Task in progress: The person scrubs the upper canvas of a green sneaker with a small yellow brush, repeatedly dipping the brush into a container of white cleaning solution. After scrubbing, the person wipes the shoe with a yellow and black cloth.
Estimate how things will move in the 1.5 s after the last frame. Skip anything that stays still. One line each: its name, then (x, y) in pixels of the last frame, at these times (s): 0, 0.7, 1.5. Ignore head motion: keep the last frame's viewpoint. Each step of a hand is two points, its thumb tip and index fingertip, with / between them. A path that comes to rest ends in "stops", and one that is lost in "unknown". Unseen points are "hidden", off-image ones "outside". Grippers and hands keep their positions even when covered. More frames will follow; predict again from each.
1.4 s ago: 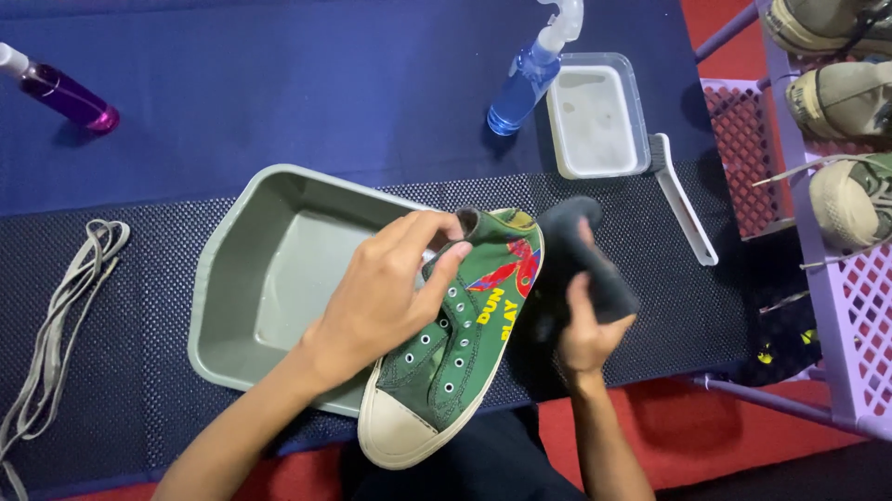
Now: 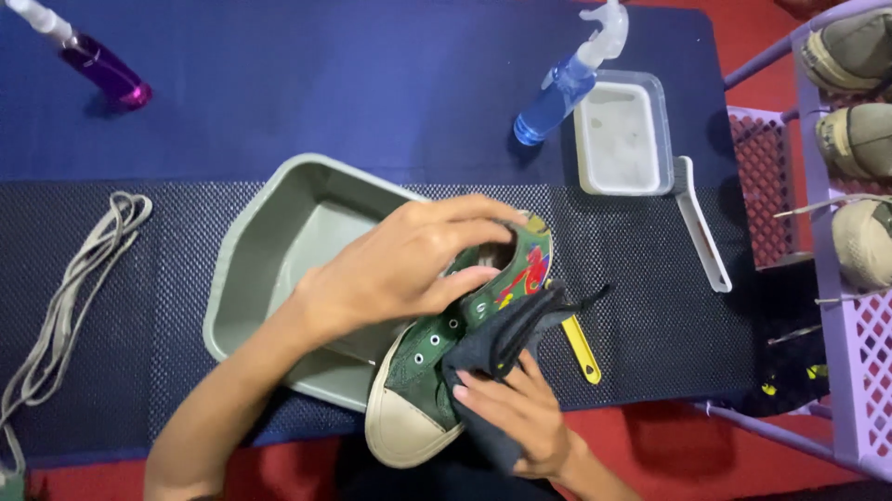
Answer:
green canvas sneaker: (457, 341) (444, 356) (442, 325)
black and yellow cloth: (505, 359) (487, 389) (603, 343)
left hand: (490, 276)/(507, 246) (511, 244)/(544, 254) (432, 213)/(448, 183)
right hand: (518, 464)/(469, 391) (525, 490)/(459, 419) (661, 353)/(641, 327)

